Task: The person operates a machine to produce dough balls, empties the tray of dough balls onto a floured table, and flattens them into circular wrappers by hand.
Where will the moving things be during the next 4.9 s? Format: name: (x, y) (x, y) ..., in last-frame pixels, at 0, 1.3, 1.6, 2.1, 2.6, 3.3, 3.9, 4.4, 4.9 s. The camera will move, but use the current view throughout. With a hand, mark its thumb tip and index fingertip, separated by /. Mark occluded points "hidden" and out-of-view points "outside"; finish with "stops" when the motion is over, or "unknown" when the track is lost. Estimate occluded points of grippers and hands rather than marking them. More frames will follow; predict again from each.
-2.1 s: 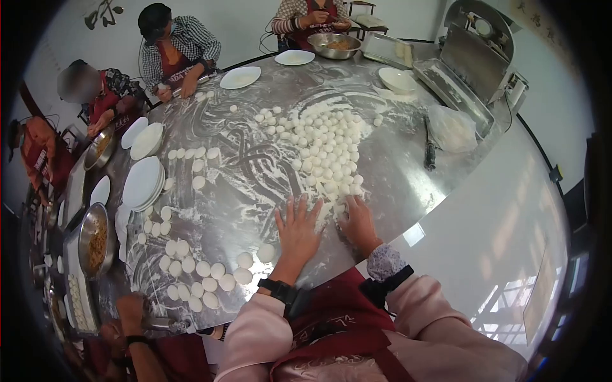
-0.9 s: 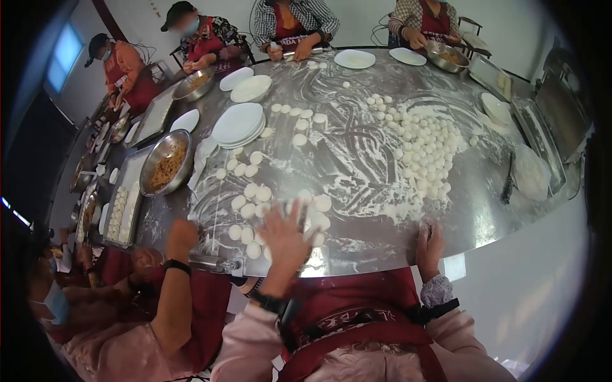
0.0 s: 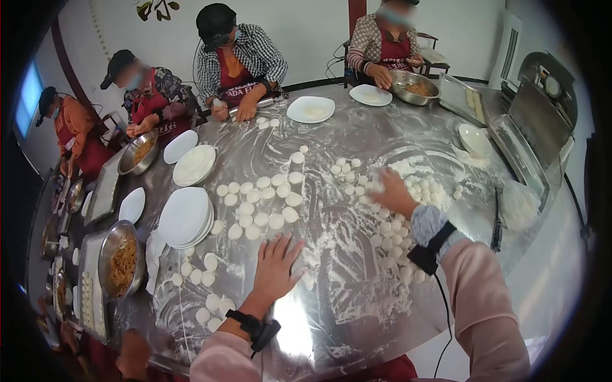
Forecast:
white dough piece: hidden hidden (365, 252) (341, 368) (298, 368) (277, 381) outside stops
left hand: (306, 269)/(302, 241) (336, 221)/(330, 197) (375, 276)/(375, 248) (326, 352)/(337, 339) (298, 348)/(297, 338) (319, 328)/(312, 307) (334, 337)/(327, 315) (301, 336)/(293, 316) (350, 323)/(349, 302)
right hand: (366, 195)/(370, 168) (354, 250)/(339, 232) (389, 288)/(384, 263) (358, 342)/(356, 318) (336, 356)/(334, 343) (352, 359)/(349, 340) (339, 343)/(343, 328) (334, 343)/(335, 332) (373, 312)/(377, 295)

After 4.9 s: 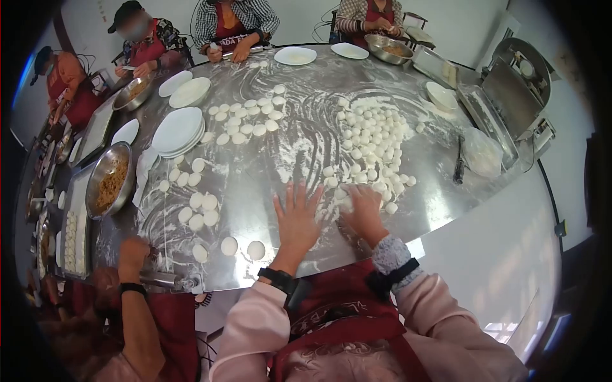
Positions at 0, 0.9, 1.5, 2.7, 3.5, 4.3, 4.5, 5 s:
white dough piece: (274, 241) (226, 262) stops
white dough piece: (341, 196) (270, 231) (231, 249) stops
white dough piece: hidden (329, 192) hidden (240, 232) stops
white dough piece: hidden hidden hidden (351, 209) hidden (291, 219) stops
white dough piece: hidden hidden hidden hidden (362, 211) (339, 216) (333, 217) (316, 220)
left hand: (322, 212)/(320, 188) (317, 210)/(307, 186) (326, 205)/(316, 180) (324, 205)/(322, 181) (330, 204)/(332, 178) (335, 207)/(333, 183) (309, 209)/(309, 182) (358, 207)/(362, 183)
right hand: (342, 204)/(345, 185) (327, 198)/(325, 184) (337, 184)/(336, 170) (336, 219)/(339, 203) (340, 224)/(345, 208) (351, 211)/(354, 194) (330, 232)/(333, 216) (374, 219)/(376, 204)

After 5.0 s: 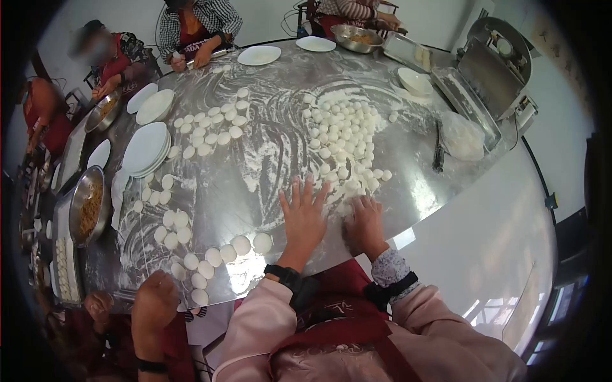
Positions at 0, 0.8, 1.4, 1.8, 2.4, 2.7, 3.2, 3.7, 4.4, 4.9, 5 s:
white dough piece: (290, 240) (270, 239) (270, 239) (270, 239) (270, 239) (270, 239) (270, 239) hidden hidden hidden hidden
white dough piece: hidden (364, 208) hidden hidden (278, 229) (278, 229) (278, 229) hidden hidden hidden hidden
white dough piece: hidden hidden hidden (343, 211) (314, 220) (300, 225) (276, 232) stops
white dough piece: hidden hidden hidden hidden hidden (329, 228) (307, 233) (283, 239) (275, 251) (261, 268) (261, 268)
right hand: (348, 220)/(349, 204) (363, 219)/(367, 204) (349, 214)/(353, 199) (341, 222)/(346, 207) (351, 198)/(354, 182) (325, 234)/(332, 219) (363, 219)/(364, 209) (365, 219)/(366, 209) (362, 221)/(364, 210) stops

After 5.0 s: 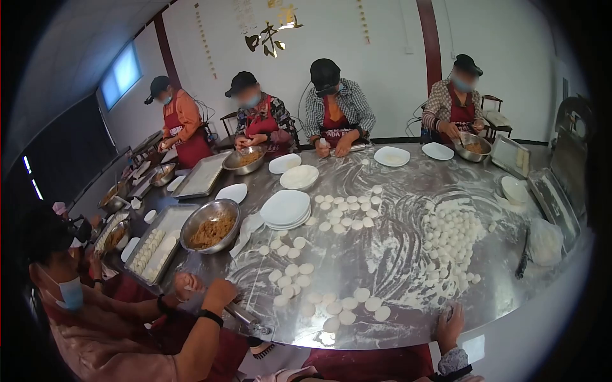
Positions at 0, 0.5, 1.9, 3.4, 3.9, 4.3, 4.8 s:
white dough piece: hidden hidden hidden (361, 314) (354, 308) (352, 312) (346, 311)
white dough piece: hidden hidden hidden (392, 298) (383, 309) stops
left hand: outside outside/(399, 346) (407, 219)/(408, 204) (352, 319)/(355, 309) (350, 310)/(352, 297) (348, 320)/(348, 306) (371, 302)/(373, 282)
right hand: (446, 315)/(450, 306) (444, 315)/(451, 307) (439, 317)/(443, 307) (387, 305)/(387, 292) (385, 328)/(389, 316) (385, 327)/(388, 316) (383, 328)/(385, 311)

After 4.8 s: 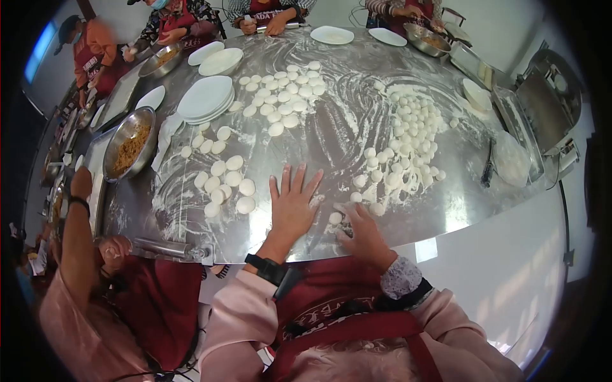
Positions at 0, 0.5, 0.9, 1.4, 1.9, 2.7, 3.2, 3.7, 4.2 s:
white dough piece: (282, 221) (264, 224) (264, 224) (264, 224) (264, 224) (264, 224) hidden hidden hidden
white dough piece: (336, 218) (316, 221) (301, 223) (281, 226) (281, 226) (281, 226) (281, 226) hidden hidden
white dough piece: hidden (356, 198) (319, 223) hidden hidden (267, 230) (267, 230) hidden hidden
left hand: (319, 199)/(318, 171) (336, 200)/(334, 171) (312, 199)/(308, 172) (347, 204)/(347, 177) (327, 194)/(323, 162) (317, 201)/(314, 177) (363, 194)/(361, 162) (335, 206)/(332, 176) (330, 207)/(325, 180)
right hand: (339, 232)/(338, 210) (349, 208)/(348, 192) (322, 230)/(322, 213) (374, 221)/(371, 202) (335, 222)/(341, 205) (339, 226)/(338, 204) (376, 192)/(380, 177) (367, 205)/(371, 191) (346, 235)/(350, 217)

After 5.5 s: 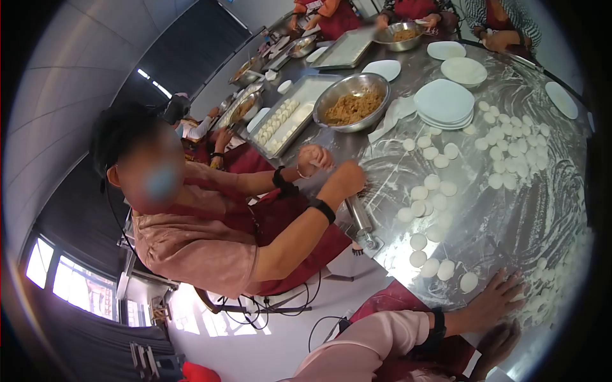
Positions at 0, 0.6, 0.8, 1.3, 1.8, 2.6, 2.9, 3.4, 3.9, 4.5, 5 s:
white dough piece: hidden hidden hidden hidden hidden hidden hidden hidden hidden (495, 303) (483, 307)
left hand: (503, 323)/(522, 302) (476, 276)/(492, 251) (457, 297)/(470, 268) (485, 247)/(493, 218) (485, 284)/(502, 262) (489, 282)/(504, 258) (492, 280)/(506, 256) (494, 274)/(509, 251) (506, 298)/(524, 286) (471, 287)/(483, 277) (474, 269)/(483, 258)
right hand: (509, 331)/(517, 322) (505, 331)/(513, 323) (507, 332)/(515, 323) (502, 331)/(511, 323) (511, 319)/(529, 297) (576, 217)/(587, 196) (569, 215)/(572, 196) (500, 296)/(513, 271) (503, 315)/(519, 298) (488, 311)/(499, 295) (475, 317)/(493, 297)

